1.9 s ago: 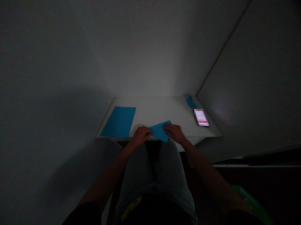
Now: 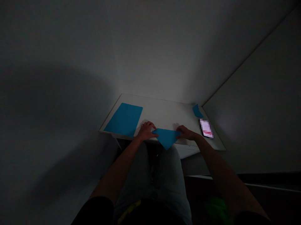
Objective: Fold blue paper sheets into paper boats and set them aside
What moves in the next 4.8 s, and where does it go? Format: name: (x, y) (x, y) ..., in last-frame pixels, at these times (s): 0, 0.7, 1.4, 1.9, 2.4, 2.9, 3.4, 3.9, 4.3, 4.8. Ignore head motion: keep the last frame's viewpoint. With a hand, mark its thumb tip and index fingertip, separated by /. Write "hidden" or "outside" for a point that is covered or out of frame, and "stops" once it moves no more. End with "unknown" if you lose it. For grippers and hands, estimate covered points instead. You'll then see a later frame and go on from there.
blue paper folded into a boat: (166, 137) (165, 138) (165, 130) (165, 128) (166, 127) (165, 127) (165, 126) (164, 127) (161, 129) (162, 130)
left hand: (157, 136)/(155, 129) (156, 133)/(157, 132) (156, 131)/(155, 129) (159, 132)/(157, 128) (159, 130)/(157, 128) (158, 129)/(156, 126) (156, 128)/(155, 126) (158, 128)/(155, 130) (160, 132)/(155, 126) (158, 132)/(160, 130)
right hand: (176, 138)/(176, 132) (178, 138)/(175, 137) (177, 135)/(176, 134) (174, 132)/(174, 129) (176, 130)/(176, 127) (176, 129)/(175, 129) (174, 131)/(175, 128) (171, 128)/(171, 126) (164, 133)/(161, 128) (167, 134)/(165, 132)

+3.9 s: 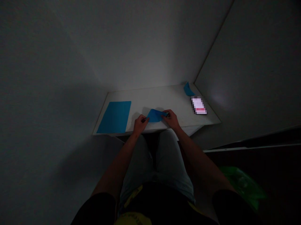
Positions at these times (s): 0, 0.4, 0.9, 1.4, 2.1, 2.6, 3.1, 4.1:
blue paper folded into a boat: (155, 116) (152, 118) (155, 119) (156, 122) (155, 123) (158, 119) (154, 114) (156, 117)
left hand: (149, 118)/(146, 120) (153, 122)/(146, 116) (151, 122)/(152, 120) (150, 120)/(151, 116) (151, 125)/(153, 123) (153, 120)/(153, 119) (154, 119)/(152, 115) (155, 122)/(155, 115)
right hand: (161, 114)/(163, 112) (156, 121)/(152, 117) (160, 122)/(158, 120) (162, 120)/(158, 116) (163, 125)/(159, 123) (163, 114)/(163, 115) (154, 118)/(156, 114) (158, 119)/(157, 110)

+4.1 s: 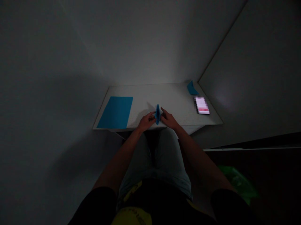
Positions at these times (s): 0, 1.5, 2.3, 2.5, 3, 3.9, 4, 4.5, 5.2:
blue paper folded into a boat: (158, 114) (157, 109) (154, 112) (156, 114) (175, 95) (189, 88) stops
blue paper sheet: (116, 112) (116, 112) (116, 112) (116, 112) (116, 112) (116, 112) (116, 112) (131, 116) (154, 103)
left hand: (157, 119)/(157, 112) (149, 109)/(147, 112) (149, 109)/(148, 113) (149, 110)/(148, 114) (150, 111)/(148, 111) (147, 113)/(146, 113) (140, 115)/(139, 114) (127, 132)/(132, 127) (141, 109)/(140, 103)
right hand: (160, 117)/(159, 107) (166, 109)/(167, 110) (165, 111)/(165, 111) (163, 118)/(163, 115) (178, 102)/(178, 103) (183, 98)/(187, 91) (177, 101)/(179, 95) (150, 125)/(148, 115) (165, 102)/(165, 103)

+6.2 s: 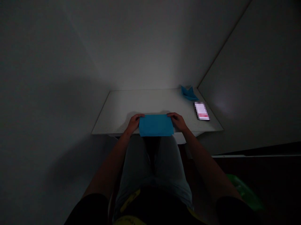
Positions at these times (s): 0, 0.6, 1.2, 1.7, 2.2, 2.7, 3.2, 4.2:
left hand: (142, 118)/(144, 117) (144, 120)/(143, 113) (149, 125)/(152, 122) (153, 132)/(153, 123) (151, 125)/(153, 123) (149, 123)/(150, 120) (152, 128)/(154, 124) (146, 117)/(147, 115)
right hand: (170, 117)/(167, 116) (163, 121)/(165, 111) (162, 122)/(159, 118) (159, 134)/(157, 121) (160, 129)/(158, 124) (161, 124)/(159, 120) (161, 125)/(158, 123) (168, 116)/(166, 115)

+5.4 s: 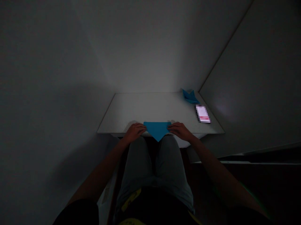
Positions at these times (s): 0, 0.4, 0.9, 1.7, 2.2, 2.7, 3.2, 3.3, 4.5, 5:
blue paper sheet: (158, 130) (159, 130) (159, 130) (159, 133) (158, 118) (157, 119) (158, 118) (158, 118) (157, 119) (153, 121)
left hand: (145, 131)/(148, 130) (148, 128)/(148, 124) (148, 130)/(146, 123) (149, 135)/(150, 130) (149, 120)/(148, 119) (152, 125)/(150, 122) (150, 121)/(150, 121) (150, 121)/(149, 120) (147, 120)/(147, 120) (151, 123)/(148, 115)
right hand: (170, 131)/(166, 129) (172, 134)/(168, 130) (168, 128)/(168, 121) (169, 135)/(168, 130) (168, 118)/(169, 116) (165, 122)/(166, 119) (165, 121)/(166, 118) (165, 121)/(166, 118) (164, 123)/(165, 119) (158, 118)/(155, 114)

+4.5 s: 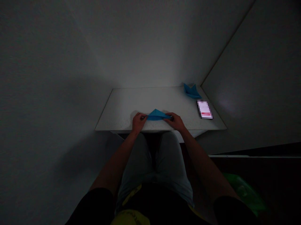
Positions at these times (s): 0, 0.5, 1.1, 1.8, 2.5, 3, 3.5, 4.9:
blue paper sheet: (157, 115) (153, 117) (157, 121) (157, 125) (159, 118) stops
left hand: (147, 116)/(147, 117) (151, 119)/(148, 112) (151, 119)/(151, 120) (155, 133)/(157, 121) (152, 118)/(154, 116) (155, 118)/(154, 115) (160, 123)/(158, 115) (158, 121)/(157, 112)
right hand: (164, 119)/(165, 115) (158, 115)/(155, 110) (163, 119)/(162, 118) (160, 135)/(158, 121) (165, 114)/(164, 115) (159, 118)/(161, 118) (159, 119)/(159, 118) (160, 117)/(160, 113)

